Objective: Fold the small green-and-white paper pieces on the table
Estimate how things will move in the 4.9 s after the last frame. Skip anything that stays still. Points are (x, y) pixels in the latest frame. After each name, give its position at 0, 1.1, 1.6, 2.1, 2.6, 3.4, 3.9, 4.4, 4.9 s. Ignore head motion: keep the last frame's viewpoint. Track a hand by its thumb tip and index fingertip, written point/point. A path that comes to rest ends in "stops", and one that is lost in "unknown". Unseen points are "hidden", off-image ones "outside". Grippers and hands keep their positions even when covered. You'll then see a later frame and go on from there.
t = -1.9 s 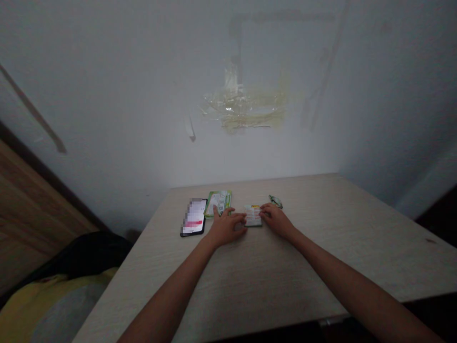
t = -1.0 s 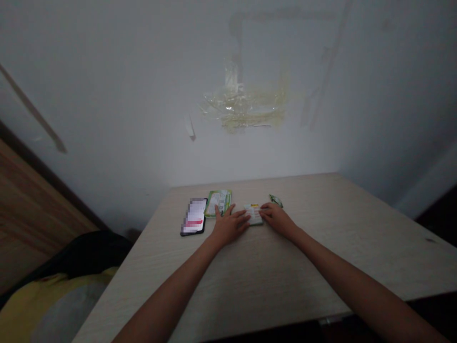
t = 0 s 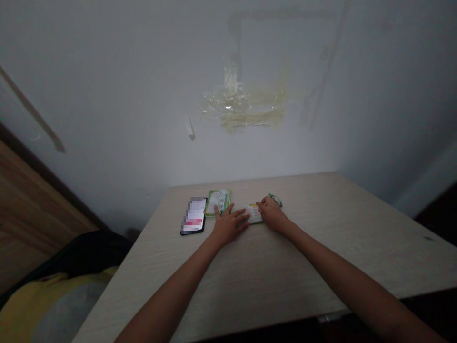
left hand: (249, 224)/(251, 217) (246, 222)/(249, 217) (249, 224)/(251, 215) (249, 223)/(252, 214) (248, 224)/(251, 215) (239, 218)/(241, 214) (244, 224)/(249, 217) stops
right hand: (261, 210)/(256, 204) (258, 214)/(257, 215) (258, 213)/(256, 217) (259, 218)/(261, 226) (260, 221)/(262, 228) (257, 219)/(253, 220) (258, 219)/(254, 221) (258, 219)/(256, 222) (257, 213)/(255, 213)

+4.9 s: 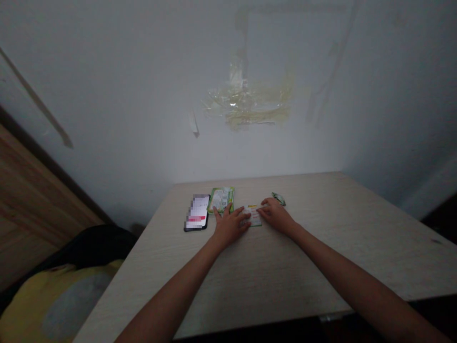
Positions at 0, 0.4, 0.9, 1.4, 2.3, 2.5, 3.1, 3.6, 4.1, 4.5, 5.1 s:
right hand: (259, 211)/(258, 211) (258, 209)/(255, 206) (259, 209)/(256, 209) (260, 215)/(260, 219) (262, 224)/(266, 230) (263, 225)/(268, 231) (261, 220)/(264, 225) (260, 214)/(261, 217) (258, 209)/(257, 210) (258, 210)/(255, 206) (260, 210)/(257, 210)

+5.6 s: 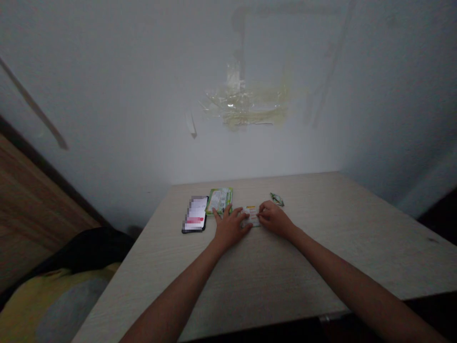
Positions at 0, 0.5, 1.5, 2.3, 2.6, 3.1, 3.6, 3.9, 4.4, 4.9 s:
right hand: (260, 216)/(259, 220) (262, 223)/(262, 228) (263, 222)/(261, 224) (260, 214)/(259, 215) (258, 212)/(257, 211) (258, 211)/(255, 206) (259, 212)/(255, 208) (258, 213)/(255, 214) (260, 218)/(258, 221) (262, 223)/(261, 227)

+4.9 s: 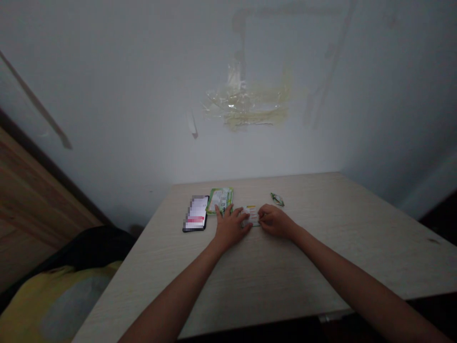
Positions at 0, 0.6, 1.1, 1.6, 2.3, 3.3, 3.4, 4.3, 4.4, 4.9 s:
right hand: (262, 223)/(261, 227) (262, 226)/(264, 230) (260, 220)/(261, 223) (259, 213)/(258, 214) (258, 208)/(255, 208) (259, 210)/(256, 211) (259, 211)/(256, 213) (261, 222)/(263, 226) (261, 223)/(263, 226) (261, 227)/(263, 229)

